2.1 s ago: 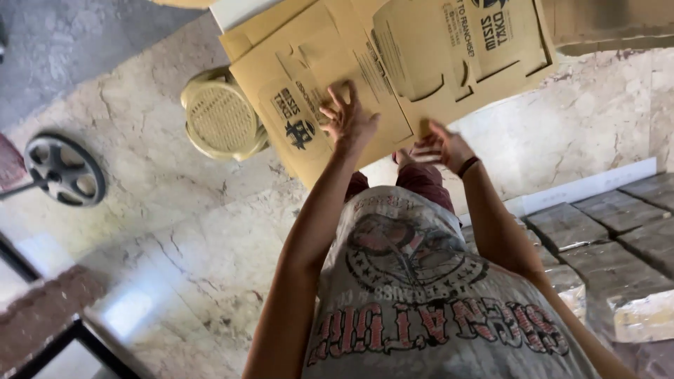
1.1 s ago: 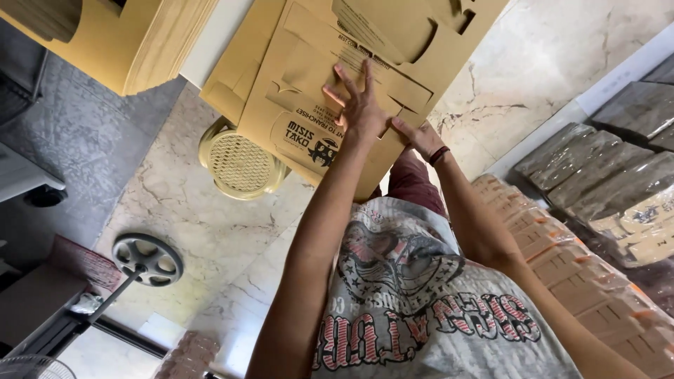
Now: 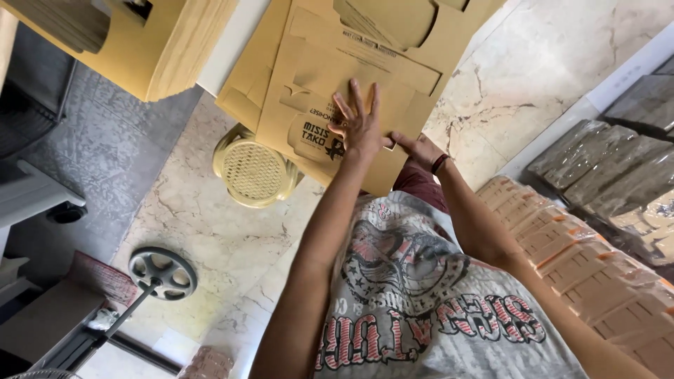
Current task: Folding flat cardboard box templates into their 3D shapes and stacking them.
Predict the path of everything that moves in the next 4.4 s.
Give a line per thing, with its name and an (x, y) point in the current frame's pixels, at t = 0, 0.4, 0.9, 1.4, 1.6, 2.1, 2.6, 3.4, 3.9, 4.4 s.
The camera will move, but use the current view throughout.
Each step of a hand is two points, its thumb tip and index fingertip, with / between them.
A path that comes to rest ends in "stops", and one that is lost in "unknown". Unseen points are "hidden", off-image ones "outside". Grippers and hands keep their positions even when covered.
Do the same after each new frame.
die-cut cardboard offcut frame: (374, 44) (379, 40) (374, 36) (373, 30) (375, 19) (370, 25) outside outside outside outside
bunch of printed cut-out box templates: (348, 100) (355, 97) (345, 95) (340, 95) (340, 95) (342, 96) (345, 70) stops
left hand: (385, 140)/(373, 84) (372, 136)/(383, 83) (359, 120)/(379, 78) (330, 128)/(318, 104) (336, 165)/(304, 173) (349, 157)/(355, 172) (301, 159)/(285, 160) (256, 126)/(221, 121) (240, 158)/(202, 141) outside
right hand: (392, 136)/(396, 142) (386, 137)/(387, 137) (377, 128)/(381, 125) (394, 147)/(403, 149) (460, 65)/(468, 74) outside outside outside outside unknown

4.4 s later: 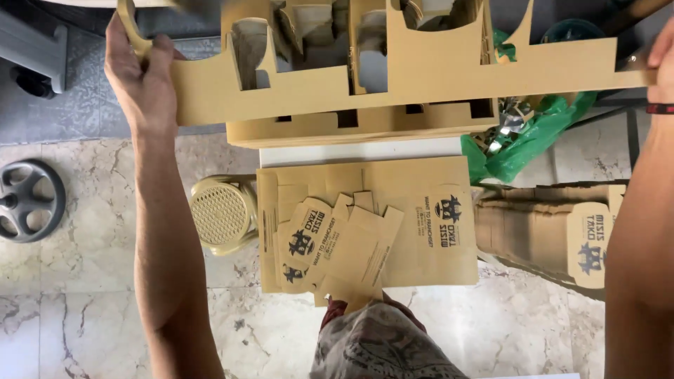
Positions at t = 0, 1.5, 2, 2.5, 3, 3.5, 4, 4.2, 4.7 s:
die-cut cardboard offcut frame: (384, 58) (365, 53) (381, 144) (404, 278) (361, 78) (357, 66) stops
left hand: (167, 47)/(142, 8) (213, 47)/(214, 50) unknown
right hand: outside/(644, 53) (532, 45)/(536, 39) unknown

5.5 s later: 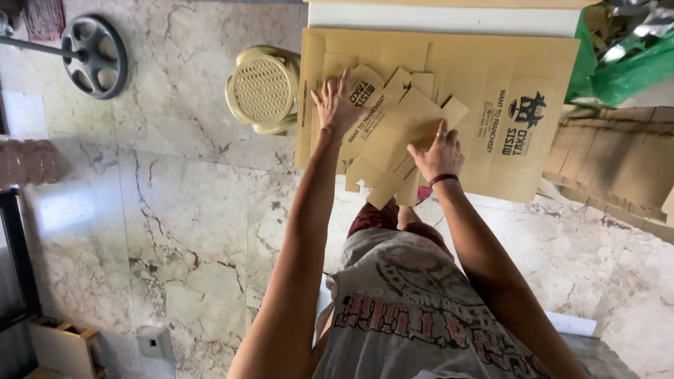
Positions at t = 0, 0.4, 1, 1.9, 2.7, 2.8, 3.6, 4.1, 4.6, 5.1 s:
bunch of printed cut-out box templates: (398, 132) (377, 134) (394, 158) outside outside outside outside outside hidden hidden
printed die-cut cardboard sheets: (437, 111) (437, 111) (437, 111) (437, 111) (437, 111) (437, 111) (437, 111) (437, 111) (418, 121) (424, 119)
left hand: (361, 113)/(344, 72) (322, 130)/(318, 126) (334, 158)/(327, 142) outside (671, 188)/outside (667, 186)/outside (661, 145)/outside (454, 224)/(465, 206) (305, 129)/(304, 112) (319, 54)/(326, 41)
right hand: (408, 150)/(443, 124) (408, 148)/(439, 123) (431, 162)/(441, 155) outside outside outside outside (642, 218)/(670, 210) (519, 192)/(524, 197) (511, 191)/(527, 198)

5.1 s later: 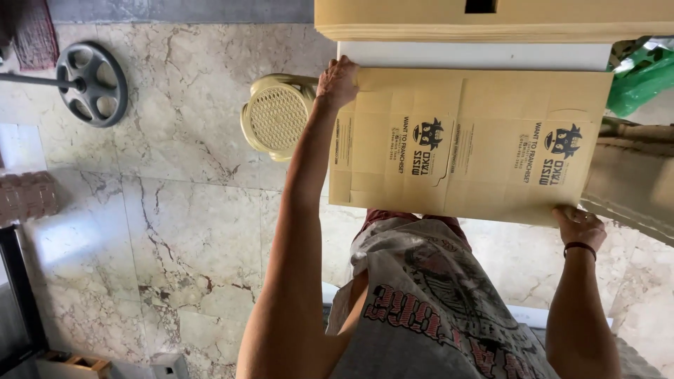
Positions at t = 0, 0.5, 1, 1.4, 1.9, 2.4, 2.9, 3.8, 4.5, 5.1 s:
printed die-cut cardboard sheets: (463, 144) (461, 144) (462, 144) (463, 142) (462, 144) (463, 147) (468, 135) (454, 141) (440, 136) (437, 132)
left hand: (352, 84)/(358, 71) (351, 86)/(354, 75) (356, 88)/(355, 70) (363, 78)/(357, 74) (347, 90)/(342, 88) (321, 173)/(316, 175) (354, 164)/(345, 145) (308, 155)/(346, 153) (349, 185)/(347, 172) (307, 193)/(347, 173)
right hand: (551, 209)/(567, 215) (549, 207)/(569, 216) (552, 207)/(574, 214) (553, 209)/(573, 215) (551, 209)/(572, 214) (552, 208)/(573, 213) (556, 199)/(579, 200) (346, 214)/(335, 185) (362, 207)/(358, 180) (380, 207)/(389, 194)

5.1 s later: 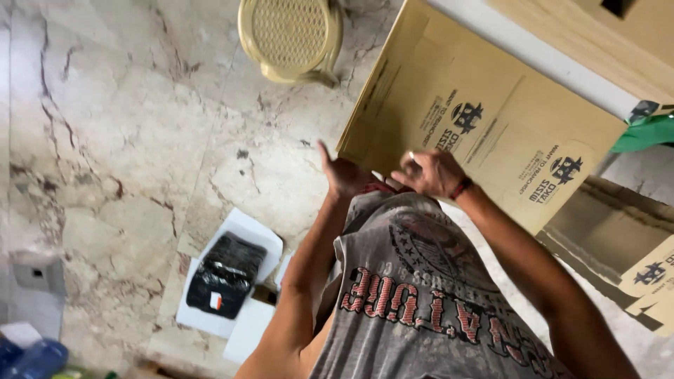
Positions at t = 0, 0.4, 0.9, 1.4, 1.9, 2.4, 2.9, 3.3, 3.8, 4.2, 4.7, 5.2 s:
printed die-cut cardboard sheets: (479, 126) (477, 140) (501, 154) (513, 158) (479, 160) (481, 173) (466, 163) (481, 163) (469, 162) (476, 166) (466, 157) (489, 177)
left hand: (320, 138)/(364, 131) (394, 161)/(402, 177) (430, 157)/(421, 154) (433, 149)/(426, 143) (370, 171)/(370, 169) (480, 212)/(475, 190) (504, 211)/(530, 173) (508, 219)/(540, 184) (505, 219)/(527, 194) (510, 216)/(529, 194) (457, 191)/(501, 195) (453, 206)/(508, 209)
right hand: (394, 180)/(405, 170) (448, 203)/(432, 214) (544, 235)/(508, 240) (556, 226)/(544, 220) (528, 252)/(524, 251) (535, 236)/(520, 240) (515, 232)/(508, 247) (581, 203)/(568, 207) (571, 165)/(554, 184) (593, 179)/(575, 193) (470, 243)/(453, 239) (447, 225)/(440, 248)

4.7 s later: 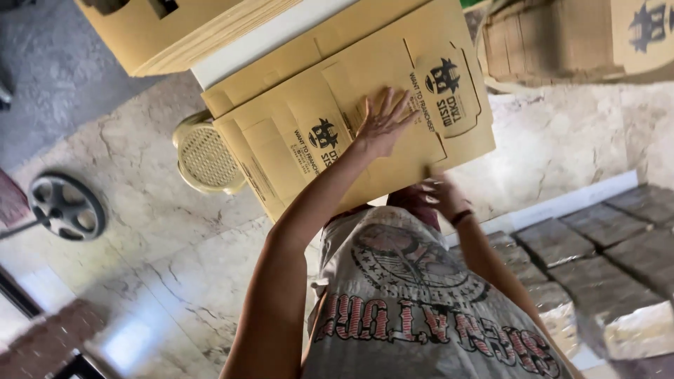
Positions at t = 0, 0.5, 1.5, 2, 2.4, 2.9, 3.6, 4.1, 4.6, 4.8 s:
printed die-cut cardboard sheets: (356, 118) (374, 121) (372, 123) (376, 126) (369, 121) (369, 121) (377, 122) (374, 116) (379, 109) (373, 113)
left hand: (381, 145)/(417, 111) (380, 165)/(425, 119) (384, 149)/(428, 130) (396, 149)/(430, 123) (438, 149)/(435, 88) (431, 148)/(434, 87) (411, 129)/(440, 89) (410, 121)/(444, 94) (412, 118)/(435, 112) (413, 110)/(443, 97)
right hand: (438, 170)/(426, 178) (381, 188)/(391, 212) (399, 179)/(391, 192) (421, 161)/(415, 166) (413, 155)/(413, 171) (419, 152)/(424, 165) (433, 149)/(437, 177) (476, 139)/(466, 136) (481, 126)/(486, 153) (502, 133)/(492, 136)

